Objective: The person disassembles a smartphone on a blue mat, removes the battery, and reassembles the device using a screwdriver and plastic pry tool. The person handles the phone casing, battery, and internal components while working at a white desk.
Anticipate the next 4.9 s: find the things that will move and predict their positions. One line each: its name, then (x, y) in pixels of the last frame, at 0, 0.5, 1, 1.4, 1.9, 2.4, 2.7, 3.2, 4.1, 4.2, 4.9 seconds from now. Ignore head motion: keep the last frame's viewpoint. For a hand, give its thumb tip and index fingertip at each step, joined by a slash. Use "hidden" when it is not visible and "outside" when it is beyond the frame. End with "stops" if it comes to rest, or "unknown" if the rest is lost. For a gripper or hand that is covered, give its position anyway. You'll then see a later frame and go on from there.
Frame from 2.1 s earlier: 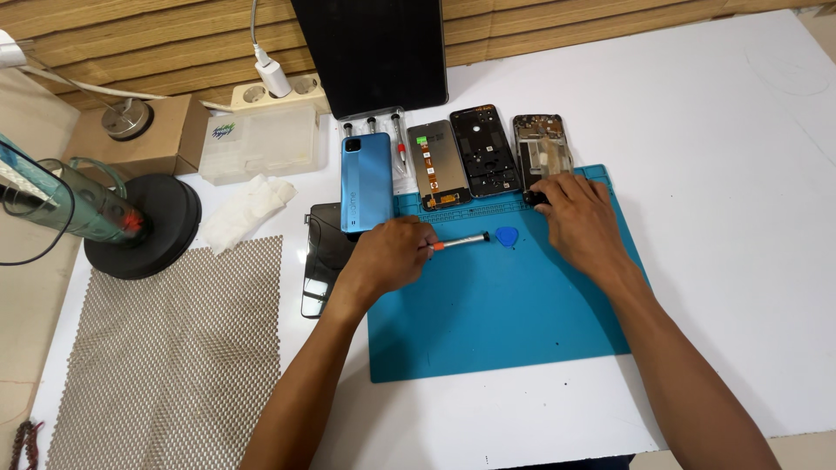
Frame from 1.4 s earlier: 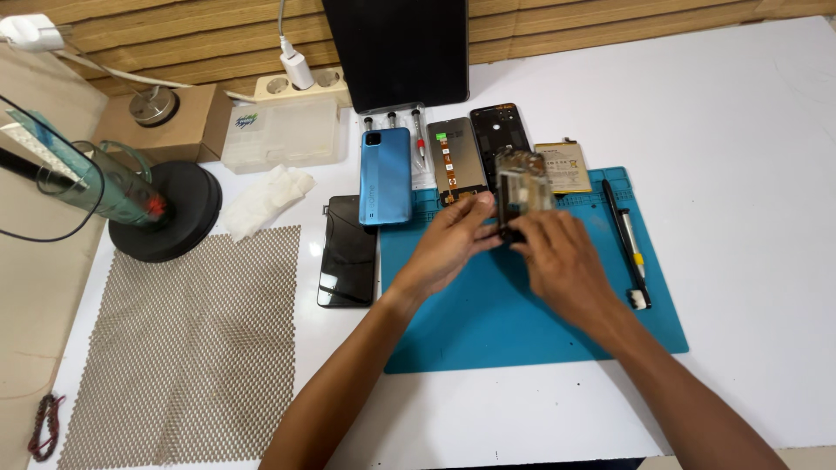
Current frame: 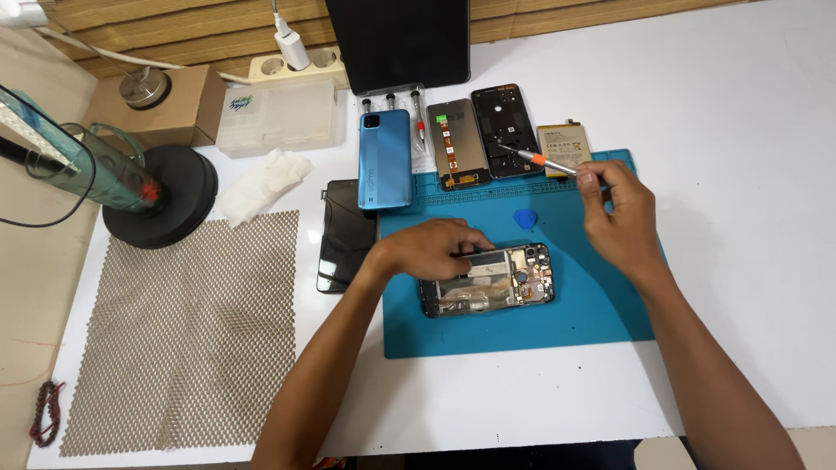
silver screwdriver with orange band: (543, 161) (512, 196) (483, 210) (470, 217) (470, 217) (467, 218) stops
white and yellow phone battery: (564, 148) (564, 148) (564, 148) (565, 149) (572, 144) (535, 170) (504, 194) (569, 209) (564, 221) (569, 210) (569, 210)
left hand: (463, 268)/(489, 248) (492, 238)/(491, 228) (476, 224)/(467, 220) (460, 226)/(468, 217) (460, 229)/(463, 216) (495, 218)/(488, 196) (495, 210)/(492, 196) (469, 255)/(471, 231) (448, 306)/(455, 275) (454, 295)/(454, 268) (480, 259)/(489, 250)
right hand: (579, 173)/(576, 172) (544, 202)/(540, 201) (567, 175)/(583, 161) (554, 177)/(588, 159) (577, 168)/(592, 157) (557, 192)/(559, 177) (531, 212)/(524, 204) (589, 212)/(601, 202) (586, 228)/(602, 224) (585, 214)/(599, 216) (533, 309)/(501, 234)

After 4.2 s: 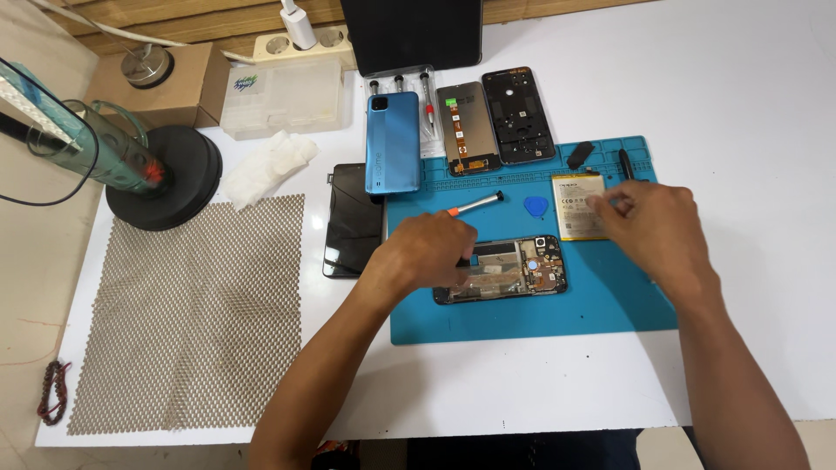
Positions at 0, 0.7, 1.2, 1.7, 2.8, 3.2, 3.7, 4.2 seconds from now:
phone chassis with exposed circuit board: (502, 269) (501, 263) (509, 208) (517, 205) (549, 218) (545, 210) (545, 212) (556, 201)
phone display panel with orange flex cable: (468, 128) (468, 128) (468, 128) (457, 125) (436, 142) (456, 178) (486, 207) (499, 215)
left hand: (459, 284)/(459, 257) (486, 248)/(496, 239) (497, 203)/(501, 201) (469, 149)/(431, 158) (425, 165)/(436, 142) (446, 192)/(450, 174) (492, 245)/(482, 213) (498, 254)/(486, 223)
right hand: (594, 204)/(608, 206) (539, 299)/(509, 223) (535, 203)/(562, 171) (542, 198)/(555, 163) (529, 205)/(547, 173) (557, 198)/(534, 169) (562, 209)/(535, 177) (569, 201)/(547, 166)

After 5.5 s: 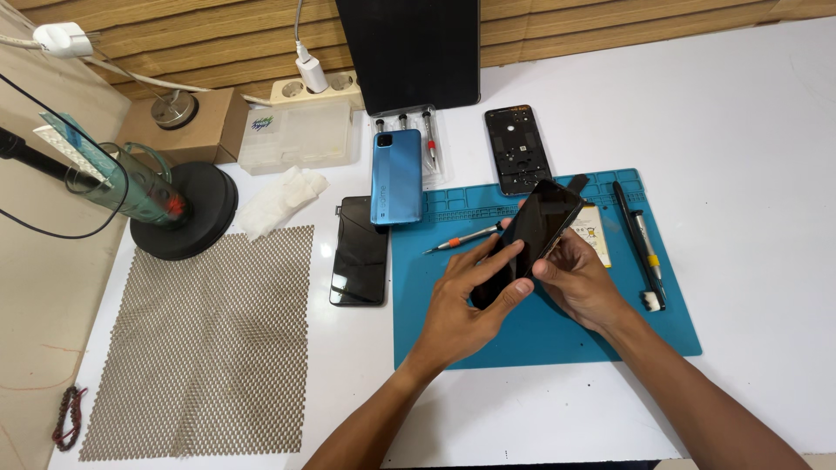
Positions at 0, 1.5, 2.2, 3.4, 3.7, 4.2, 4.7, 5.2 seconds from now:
phone chassis with exposed circuit board: (554, 240) (539, 234) (521, 225) (496, 255) (456, 224) (467, 251) (501, 302) (506, 308)
phone display panel with orange flex cable: (525, 244) (538, 232) (522, 229) hidden hidden hidden hidden hidden
left hand: (530, 290)/(522, 249) (477, 254)/(472, 242) (462, 253)/(455, 237) (437, 238)/(455, 233) (399, 219)/(410, 208) (417, 234)/(430, 229) (458, 281)/(466, 272) (465, 286)/(473, 278)
right hand: (534, 261)/(523, 216) (566, 229)/(565, 237) (559, 225)/(563, 208) (541, 249)/(541, 196) (503, 326)/(502, 316) (480, 338)/(487, 333) (552, 250)/(556, 242) (529, 274)/(530, 258)

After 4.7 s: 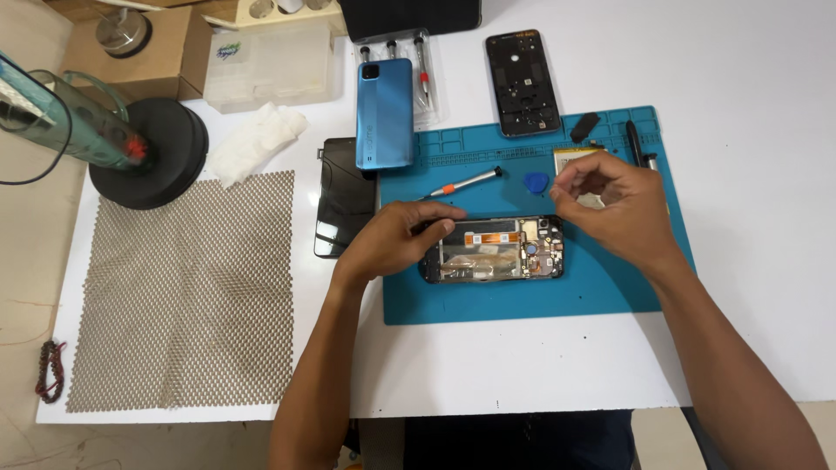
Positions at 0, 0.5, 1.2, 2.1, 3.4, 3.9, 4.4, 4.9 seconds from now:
left hand: (448, 229)/(457, 219) (456, 235)/(465, 226) (499, 255)/(500, 244) (500, 251)/(500, 242) stops
right hand: (554, 193)/(559, 184) (527, 220)/(528, 202) (548, 244)/(530, 245) (539, 257)/(530, 244) stops

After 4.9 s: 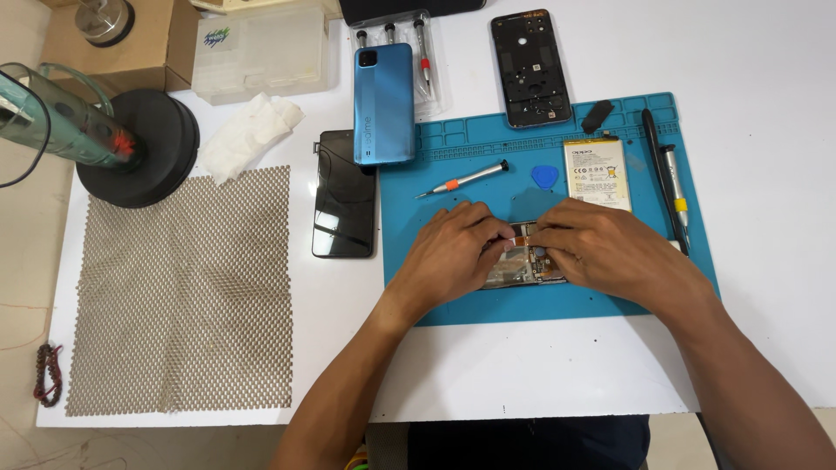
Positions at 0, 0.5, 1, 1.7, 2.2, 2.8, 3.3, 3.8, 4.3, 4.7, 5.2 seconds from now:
phone chassis with exposed circuit board: (513, 257) (513, 257) (513, 257) (507, 254) (489, 192) (474, 183) (474, 180) (499, 193) (503, 192) (508, 189) (514, 187)
left hand: (510, 246)/(505, 240) (509, 248)/(504, 241) (503, 238)/(504, 229) (508, 317)/(488, 229) (470, 190)/(479, 176) (458, 182)/(464, 169) (462, 187)/(465, 165) (486, 204)/(487, 175) (494, 208)/(493, 181) (499, 207)/(494, 179) (504, 207)/(496, 173)
right hand: (548, 250)/(534, 240) (554, 248)/(533, 240) (557, 251)/(534, 240) (541, 296)/(540, 212) (614, 157)/(670, 117) (602, 158)/(621, 145) (581, 179)/(607, 165) (513, 207)/(525, 167) (514, 207)/(526, 182) (512, 209)/(524, 198) (516, 216)/(534, 189)

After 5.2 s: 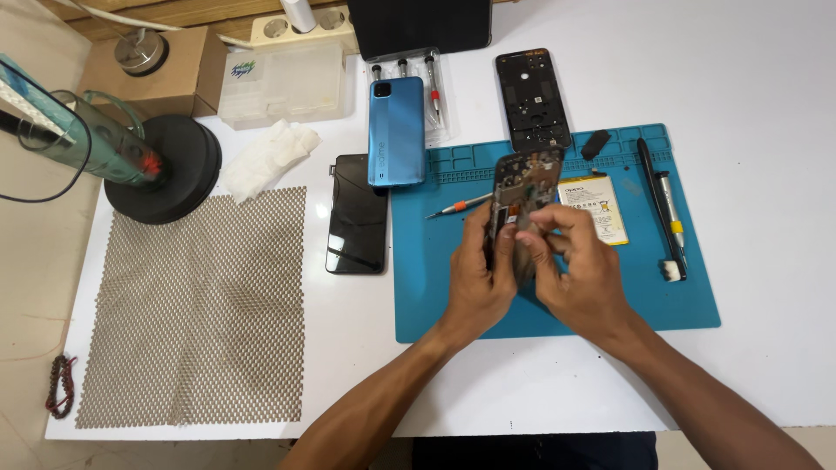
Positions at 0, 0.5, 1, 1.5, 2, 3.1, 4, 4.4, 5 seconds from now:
phone chassis with exposed circuit board: (521, 213) (511, 214) (503, 214) (492, 215) (479, 210) (484, 211) (504, 215) (498, 216) (496, 216)
white and yellow phone battery: (593, 210) (593, 210) (593, 210) (593, 210) (593, 210) (601, 185) (514, 239) (508, 241) (507, 240)
left hand: (512, 231)/(505, 200) (486, 222)/(500, 200) (492, 221)/(494, 204) (475, 221)/(482, 197) (464, 230)/(467, 198) (464, 231)/(466, 179) (489, 241)/(493, 198) (501, 227)/(498, 207) (500, 225)/(493, 202)
right hand: (523, 239)/(540, 215) (524, 245)/(537, 220) (512, 279)/(509, 267) (507, 269)/(507, 254) (498, 297)/(480, 278) (602, 183)/(609, 171) (524, 245)/(540, 213) (521, 249)/(536, 212) (516, 246)/(534, 215)

